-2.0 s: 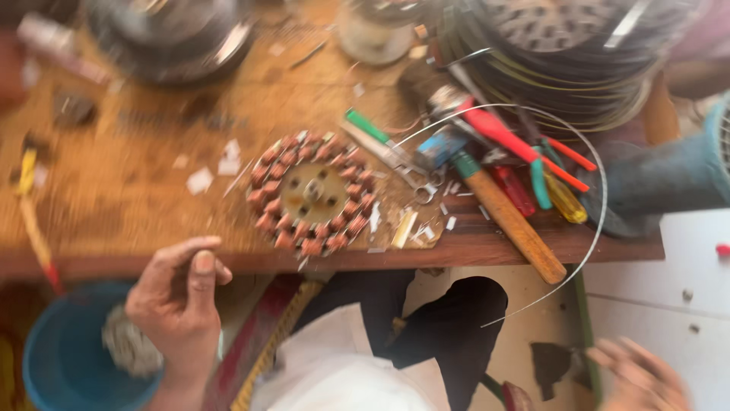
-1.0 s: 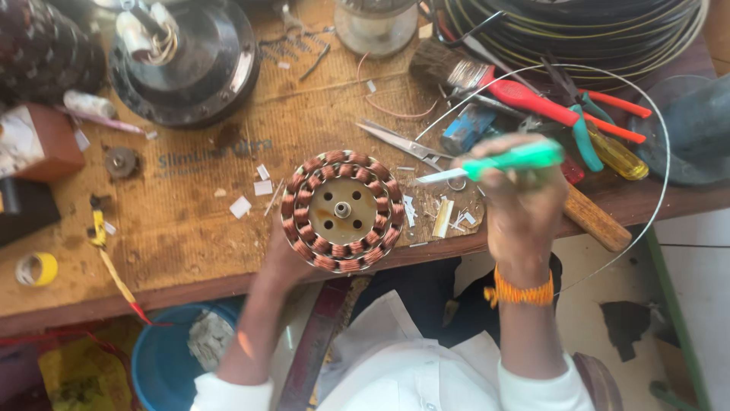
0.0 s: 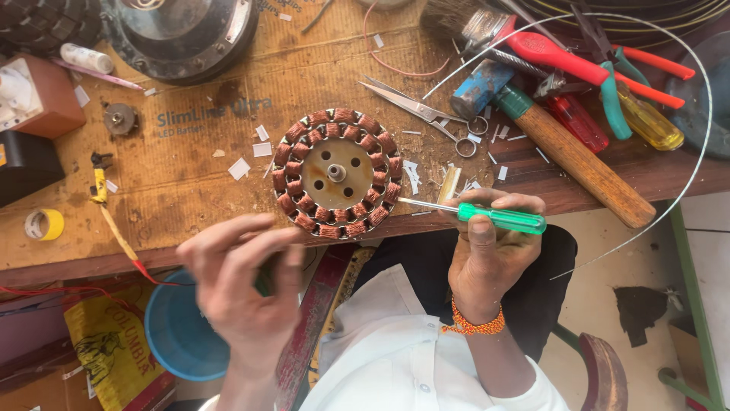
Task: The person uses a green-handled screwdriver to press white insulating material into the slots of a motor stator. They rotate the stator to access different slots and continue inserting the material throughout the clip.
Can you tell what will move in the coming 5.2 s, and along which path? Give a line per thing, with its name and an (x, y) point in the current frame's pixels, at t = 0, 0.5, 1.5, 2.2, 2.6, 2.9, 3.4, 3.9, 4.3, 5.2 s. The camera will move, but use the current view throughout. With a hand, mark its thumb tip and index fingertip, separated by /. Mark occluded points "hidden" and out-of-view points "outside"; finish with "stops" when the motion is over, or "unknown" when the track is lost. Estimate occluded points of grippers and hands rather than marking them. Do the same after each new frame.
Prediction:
green-handled screwdriver: (474, 213) (460, 238) (473, 177) (435, 188) (527, 184) (498, 174) (475, 224) (457, 234) (441, 238) (378, 204)
left hand: (297, 244)/(286, 236) (373, 249)/(354, 182) (371, 260)/(365, 183) (372, 258)/(361, 178) (260, 222)/(245, 189) (370, 215)/(340, 186) (334, 212)/(323, 171) (337, 215)/(332, 185) (339, 215)/(333, 186) (340, 212)/(336, 179)
right hand: (477, 220)/(498, 204) (453, 241)/(472, 225) (462, 175)/(479, 151) (414, 198)/(438, 182) (542, 177)/(546, 157) (516, 175)/(522, 143) (475, 230)/(502, 197) (449, 239)/(474, 221) (424, 242)/(451, 227) (360, 200)/(415, 180)

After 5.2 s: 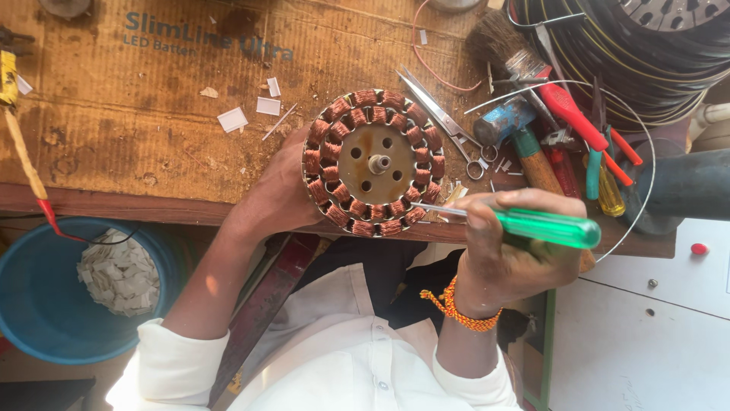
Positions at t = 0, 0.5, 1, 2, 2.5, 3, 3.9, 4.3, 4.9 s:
green-handled screwdriver: (511, 220) (480, 202) (500, 212) (494, 229) (487, 215) (482, 238) (569, 248) (506, 256) (466, 294)
right hand: (479, 208)/(515, 198) (425, 187)/(475, 184) (461, 193)/(493, 191) (458, 213)/(493, 199) (435, 194)/(473, 191) (444, 215)/(474, 204) (588, 264)/(563, 228) (501, 272)/(516, 243) (430, 277)/(468, 269)

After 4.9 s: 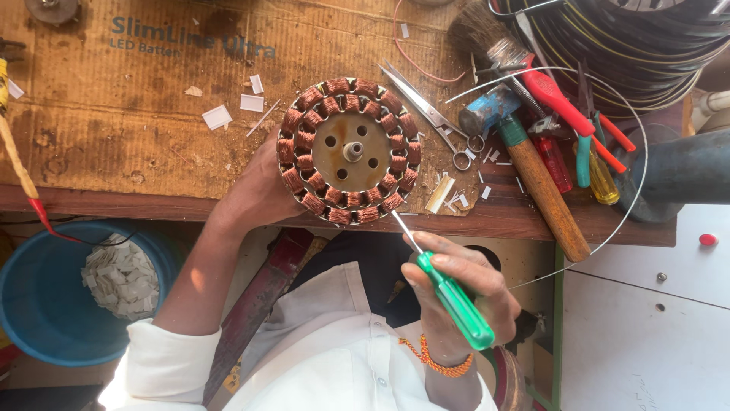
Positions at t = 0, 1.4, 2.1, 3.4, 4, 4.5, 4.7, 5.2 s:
copper-wound motor stator: (349, 151) (348, 145) (344, 143) (335, 135) stops
green-handled screwdriver: (441, 281) (492, 185) (457, 210) (457, 251) (464, 175) (475, 160) (474, 144) (528, 188)
right hand: (406, 264)/(443, 256) (466, 182)/(482, 165) (423, 209)/(454, 192) (421, 233)/(448, 223) (428, 180)/(451, 167) (440, 157)/(453, 148) (442, 144)/(451, 133) (512, 186)/(512, 165)

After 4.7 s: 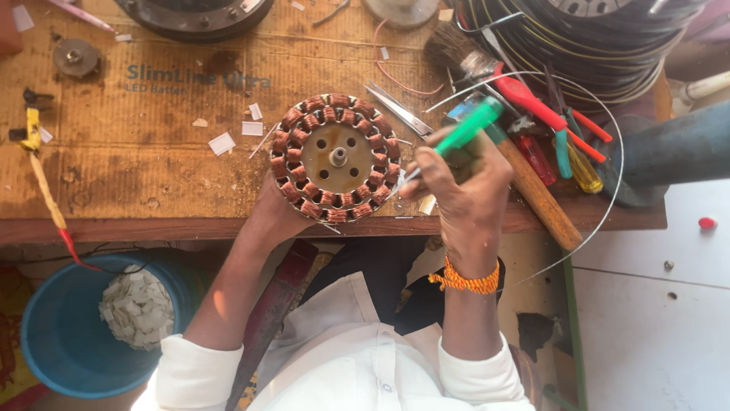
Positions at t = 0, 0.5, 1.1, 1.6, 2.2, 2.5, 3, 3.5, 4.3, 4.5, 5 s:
green-handled screwdriver: (448, 145) (500, 177) (467, 216) (435, 250) (443, 231) (447, 201) (458, 192) (476, 192) (461, 192) (457, 213) (447, 219)
left hand: (335, 205)/(335, 178) (340, 200)/(338, 172) (324, 192)/(324, 164) (327, 198)/(326, 169) (327, 199)/(330, 176) (326, 200)/(330, 177) (320, 201)/(327, 178) (320, 201)/(329, 179) (324, 201)/(329, 177) (325, 199)/(330, 173) (327, 198)/(333, 170)
right hand: (419, 148)/(428, 138) (484, 176)/(485, 160) (452, 220)/(465, 202) (410, 238)/(432, 227) (413, 225)/(434, 215) (419, 205)/(432, 190) (432, 200)/(445, 180) (470, 191)/(467, 181) (454, 193)/(454, 179) (436, 213)/(445, 198) (418, 214)/(442, 201)

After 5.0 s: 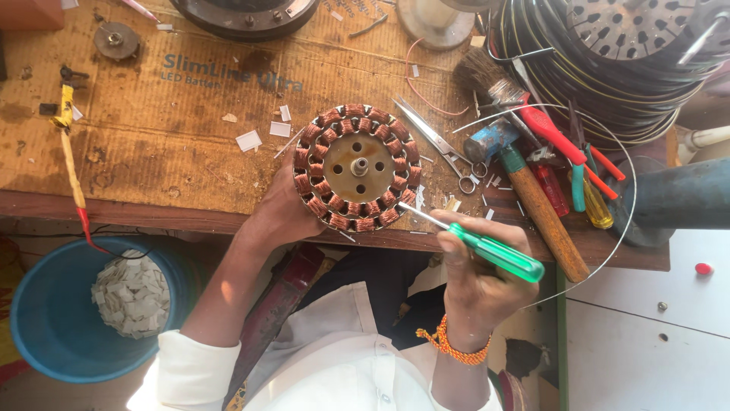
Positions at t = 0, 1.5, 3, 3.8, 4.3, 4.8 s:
copper-wound motor stator: (357, 167) (362, 168) (346, 156) (349, 158) (355, 159) (346, 152)
green-handled screwdriver: (472, 241) (431, 215) (458, 240) (459, 245) (439, 244) (459, 193)
right hand: (444, 233)/(467, 222) (394, 213)/(426, 196) (445, 238)/(455, 225) (424, 240)/(447, 224) (400, 240)/(424, 222) (439, 196)/(448, 167)

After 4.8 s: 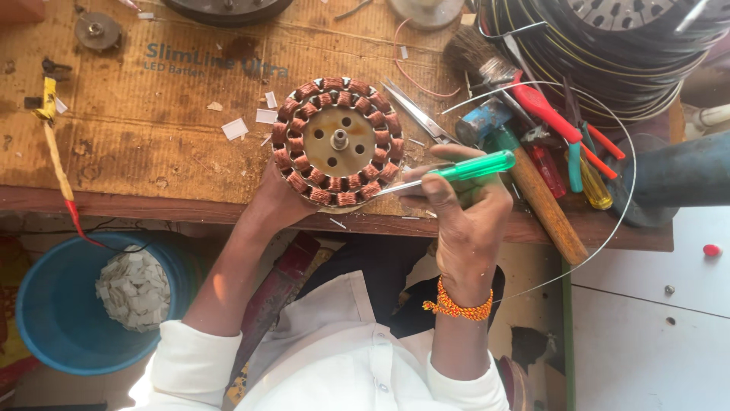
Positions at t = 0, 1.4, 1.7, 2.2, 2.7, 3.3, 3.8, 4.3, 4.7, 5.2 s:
copper-wound motor stator: (338, 142) (333, 134) (334, 137) (332, 135) (335, 138) (349, 138) (351, 136) (359, 143) stops
green-handled screwdriver: (447, 175) (427, 239) (442, 202) (454, 168) (393, 197) (432, 222) (416, 227) (438, 251) (418, 262) (451, 206)
left hand: (342, 193)/(339, 161) (344, 188)/(336, 152) (343, 186)/(337, 156) (345, 191)/(336, 155) (348, 184)/(343, 159) (356, 185)/(346, 153) (362, 191)/(350, 145) (374, 191)/(334, 144) (370, 190)/(338, 147) (371, 193)/(344, 151)
right hand: (426, 177)/(436, 150) (394, 222)/(418, 213) (408, 201)/(423, 184) (426, 171)/(434, 152) (355, 203)/(374, 178) (416, 224)/(426, 206) (395, 223)/(413, 210) (408, 235)/(437, 228) (380, 236)/(416, 227) (420, 196)/(442, 187)

